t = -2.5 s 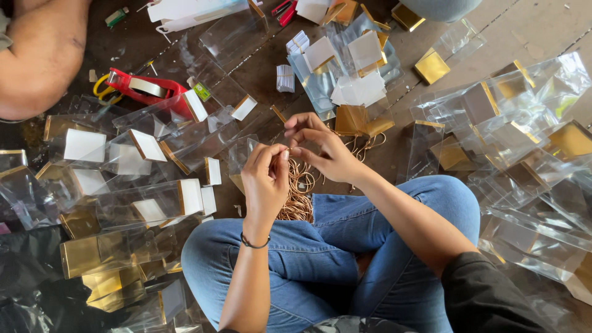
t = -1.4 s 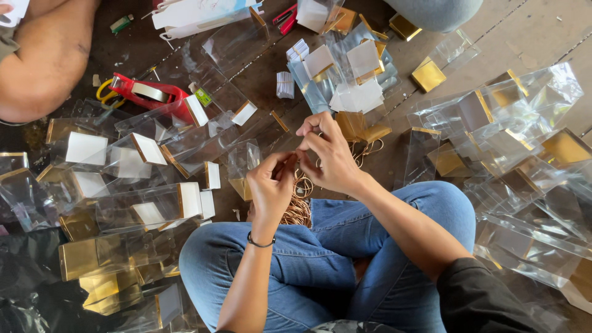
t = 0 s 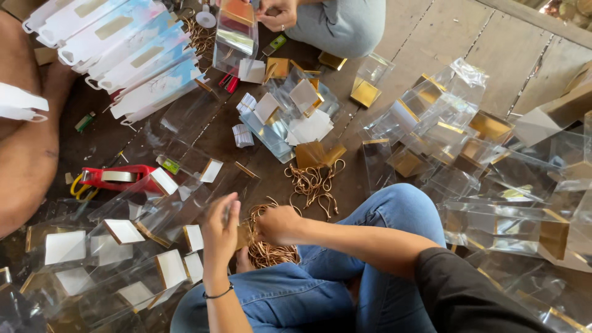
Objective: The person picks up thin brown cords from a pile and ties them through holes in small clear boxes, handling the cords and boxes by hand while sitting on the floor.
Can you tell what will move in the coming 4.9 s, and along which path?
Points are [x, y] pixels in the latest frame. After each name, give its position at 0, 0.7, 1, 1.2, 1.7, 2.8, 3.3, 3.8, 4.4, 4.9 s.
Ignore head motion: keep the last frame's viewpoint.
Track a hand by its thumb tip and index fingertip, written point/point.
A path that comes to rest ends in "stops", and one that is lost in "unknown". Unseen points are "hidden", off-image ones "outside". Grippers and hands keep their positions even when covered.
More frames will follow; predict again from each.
thin brown cord: hidden [256, 205] [238, 195] [220, 202] [210, 217] [220, 213] [239, 218] [246, 209] [242, 201] [246, 201]
left hand: [237, 202]/[237, 194] [244, 216]/[247, 218] [210, 205]/[220, 209] [175, 216]/[185, 221] [164, 222]/[173, 222] [178, 215]/[189, 215] [216, 207]/[205, 194] [252, 213]/[255, 209] [241, 208]/[251, 209] [245, 208]/[254, 209]
right hand: [256, 242]/[270, 234] [270, 193]/[267, 196] [259, 189]/[256, 188] [249, 195]/[245, 194] [234, 221]/[232, 226] [237, 215]/[235, 216] [246, 217]/[247, 220] [250, 201]/[245, 206] [250, 201]/[234, 187] [244, 200]/[235, 197]

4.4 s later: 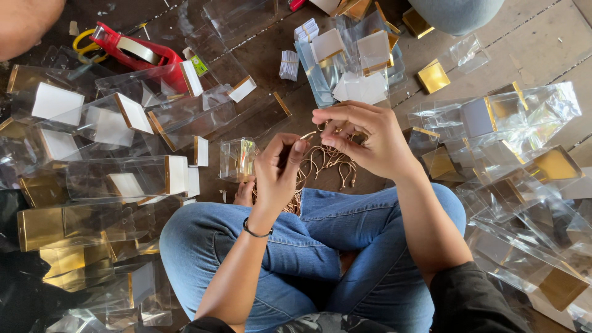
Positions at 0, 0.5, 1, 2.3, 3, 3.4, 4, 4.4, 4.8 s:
thin brown cord: [308, 135] [311, 137] [314, 132] [292, 140] [286, 139] [288, 137] [301, 136] [306, 126] [293, 137]
left hand: [299, 142]/[306, 147] [303, 144]/[309, 149] [305, 147]/[313, 151] [291, 142]/[296, 148] [284, 142]/[283, 139] [284, 139]/[292, 138] [296, 144]/[301, 141] [292, 141]/[294, 138] [289, 141]/[296, 134]
right hand: [324, 139]/[314, 115] [315, 135]/[309, 127] [323, 111]/[320, 113] [298, 137]/[295, 139] [291, 139]/[292, 138] [293, 134]/[294, 135] [305, 130]/[305, 136] [323, 116]/[322, 113] [297, 146]/[297, 144]

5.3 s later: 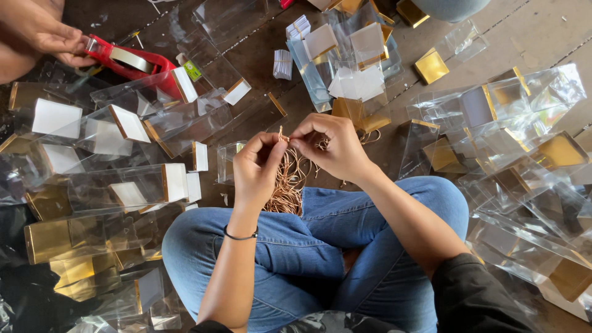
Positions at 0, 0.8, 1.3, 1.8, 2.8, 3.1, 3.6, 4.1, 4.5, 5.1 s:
thin brown cord: [284, 137] [276, 145] [285, 141] [282, 137] [304, 138] [356, 128] hidden hidden hidden hidden
thin brown cord: hidden hidden hidden hidden hidden hidden hidden [294, 130] [266, 125] [297, 144]
left hand: [284, 144]/[285, 145] [282, 153]/[281, 154] [283, 146]/[283, 144] [277, 138]/[285, 135] [289, 145]/[299, 139] [272, 131]/[268, 120] [246, 129]/[247, 121] [267, 130]/[281, 147] [187, 132]/[199, 151] [283, 140]/[281, 121]
right hand: [293, 142]/[294, 140] [281, 148]/[285, 150] [289, 146]/[289, 143] [289, 134]/[287, 133] [306, 135]/[305, 136] [366, 126]/[369, 125] [294, 176]/[294, 175] [308, 138]/[310, 138] [326, 120]/[324, 120] [308, 141]/[306, 139]

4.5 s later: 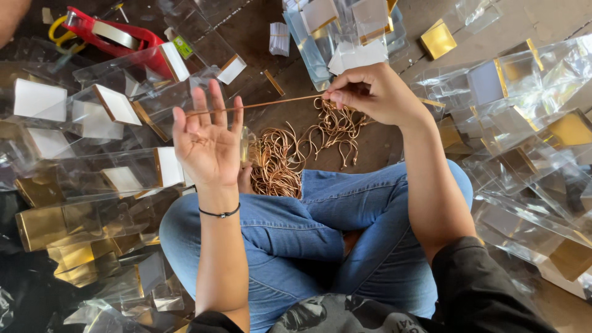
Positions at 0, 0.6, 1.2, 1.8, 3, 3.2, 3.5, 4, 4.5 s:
thin brown cord: [264, 104] [298, 124] [304, 125] [307, 121] [272, 121] [295, 117] [294, 127] [289, 125] [281, 134]
left hand: [178, 112]/[192, 132] [282, 119]/[279, 99] [294, 129]/[299, 123] [305, 132]/[307, 128] [262, 114]/[270, 101] [287, 130]/[297, 118] [294, 131]/[301, 133] [281, 127]/[288, 129] [286, 141]/[283, 148]
right hand: [328, 97]/[326, 98] [309, 120]/[307, 119] [310, 120]/[306, 110] [319, 109]/[315, 107] [286, 132]/[284, 139] [297, 114]/[311, 115] [291, 122]/[305, 111] [292, 131]/[295, 128] [290, 139]/[289, 144]

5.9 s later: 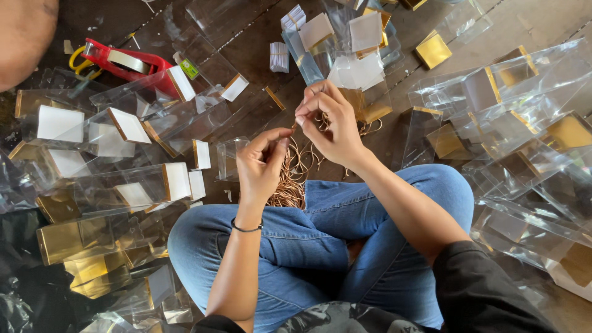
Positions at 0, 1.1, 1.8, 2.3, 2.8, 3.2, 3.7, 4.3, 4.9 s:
thin brown cord: [295, 126] [284, 138] [277, 155] [283, 141] [285, 135] [283, 135] [353, 136] hidden hidden
thin brown cord: hidden hidden hidden hidden hidden hidden hidden [285, 166] [270, 123]
left hand: [288, 140]/[293, 131] [287, 141]/[285, 142] [279, 160]/[277, 158] [279, 144]/[281, 143] [283, 137]/[286, 138] [282, 139]/[281, 135] [235, 122]/[236, 111] [258, 128]/[260, 123] [198, 128]/[211, 123]
right hand: [300, 116]/[300, 116] [289, 142]/[284, 133] [285, 156]/[285, 162] [285, 142]/[286, 137] [287, 132]/[287, 133] [292, 126]/[287, 125] [355, 136]/[369, 122] [287, 173]/[288, 170] [326, 118]/[327, 117]

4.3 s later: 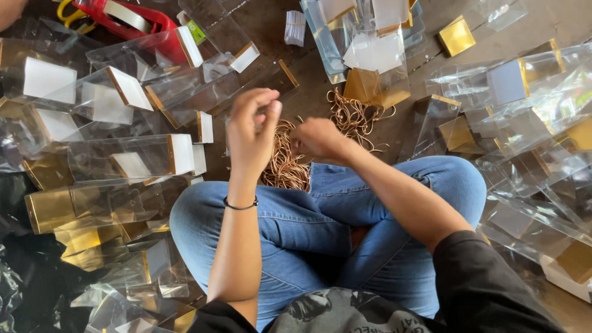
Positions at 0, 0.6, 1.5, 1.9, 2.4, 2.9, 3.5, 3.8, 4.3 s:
thin brown cord: [292, 143] [291, 94] [319, 110] [327, 110] [294, 96] [311, 115] [305, 110] [305, 118] [301, 112]
left hand: [278, 99]/[279, 94] [213, 93]/[227, 89] [300, 116]/[308, 106] [315, 119]/[320, 109] [290, 106]/[298, 89] [313, 120]/[313, 120] [302, 111]/[304, 112] [301, 126]/[301, 134] [296, 115]/[299, 113]
right hand: [294, 152]/[295, 149] [351, 94]/[351, 94] [328, 114]/[321, 95] [346, 93]/[339, 98] [306, 104]/[302, 108] [315, 106]/[315, 112] [304, 117]/[304, 108] [304, 120]/[311, 128] [303, 115]/[304, 110]

